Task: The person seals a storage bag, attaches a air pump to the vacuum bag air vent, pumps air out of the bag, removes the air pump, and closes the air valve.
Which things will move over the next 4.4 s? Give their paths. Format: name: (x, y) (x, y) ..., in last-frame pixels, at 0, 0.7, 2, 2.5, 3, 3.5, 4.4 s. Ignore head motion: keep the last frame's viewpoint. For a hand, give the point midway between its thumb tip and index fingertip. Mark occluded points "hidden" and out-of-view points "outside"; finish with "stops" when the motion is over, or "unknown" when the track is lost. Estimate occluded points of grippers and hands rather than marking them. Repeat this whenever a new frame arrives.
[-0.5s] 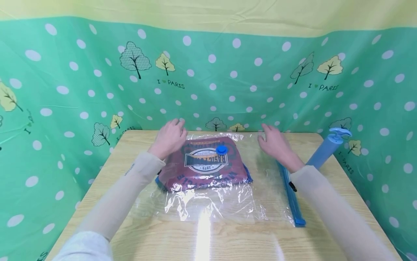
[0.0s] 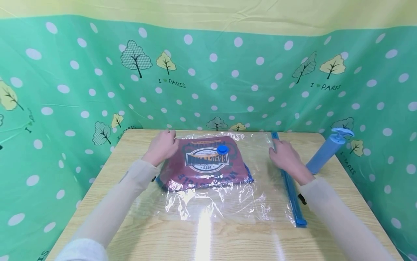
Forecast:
clear vacuum storage bag with maroon shirt: (214, 174) (214, 174) (214, 174) (211, 173) (209, 173) (206, 172) (195, 171)
small blue zipper slider clip: (302, 223) (302, 223) (302, 223) (296, 221) (295, 222) (290, 221) (276, 219)
left hand: (172, 138) (153, 153) (139, 161) (136, 160) (136, 161) (133, 161) (120, 162)
right hand: (272, 143) (286, 161) (287, 167) (286, 167) (284, 167) (279, 167) (266, 165)

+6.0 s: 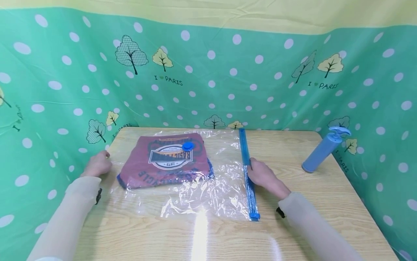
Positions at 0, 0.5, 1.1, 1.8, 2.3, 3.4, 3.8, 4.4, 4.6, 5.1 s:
small blue zipper slider clip: (255, 215) (253, 215) (253, 215) (253, 215) (253, 206) (239, 179) (234, 172) (233, 164) (233, 161) (231, 159)
right hand: (248, 162) (247, 165) (251, 185) (249, 185) (248, 181) (242, 163) (240, 160) (238, 155) (230, 162) (225, 163)

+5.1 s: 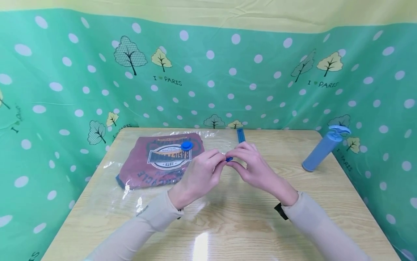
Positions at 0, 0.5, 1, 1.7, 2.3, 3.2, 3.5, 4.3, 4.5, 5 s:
small blue zipper slider clip: (229, 159) (228, 158) (228, 157) (229, 156) (231, 155) (233, 154) (233, 154) (238, 152) stops
right hand: (224, 163) (222, 161) (222, 160) (224, 159) (225, 158) (227, 157) (227, 157) (232, 155) stops

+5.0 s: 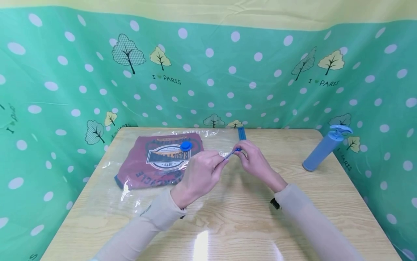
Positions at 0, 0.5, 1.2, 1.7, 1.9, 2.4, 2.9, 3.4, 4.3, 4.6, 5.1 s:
small blue zipper slider clip: (238, 149) (240, 146) (240, 145) (244, 142) (244, 142) (244, 141) (245, 138) (245, 137) stops
right hand: (232, 152) (235, 149) (235, 147) (239, 145) (239, 145) (239, 143) (240, 141) stops

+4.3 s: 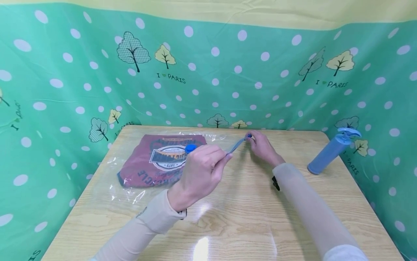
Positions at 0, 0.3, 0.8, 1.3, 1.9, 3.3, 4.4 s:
clear vacuum storage bag with maroon shirt: (177, 166) (177, 166) (177, 165) (178, 165) (179, 166) (183, 171) (184, 174)
left hand: (227, 161) (226, 160) (226, 159) (225, 159) (233, 159) (261, 190) (251, 217)
right hand: (245, 139) (245, 139) (246, 139) (246, 139) (249, 134) (252, 153) (253, 158)

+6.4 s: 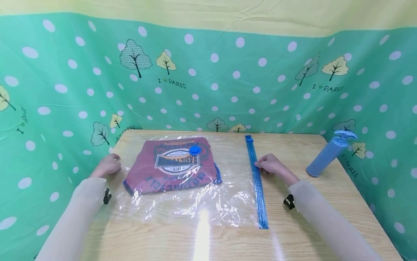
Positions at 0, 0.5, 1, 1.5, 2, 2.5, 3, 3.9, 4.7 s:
clear vacuum storage bag with maroon shirt: (184, 176) (186, 176) (189, 176) (191, 177) (192, 176) (194, 176) (195, 176) (198, 175) (202, 176)
small blue zipper slider clip: (250, 140) (251, 140) (253, 140) (255, 141) (256, 140) (258, 141) (258, 141) (262, 141) (264, 141)
right hand: (255, 167) (257, 169) (260, 170) (262, 171) (264, 172) (266, 172) (267, 173) (271, 173) (274, 174)

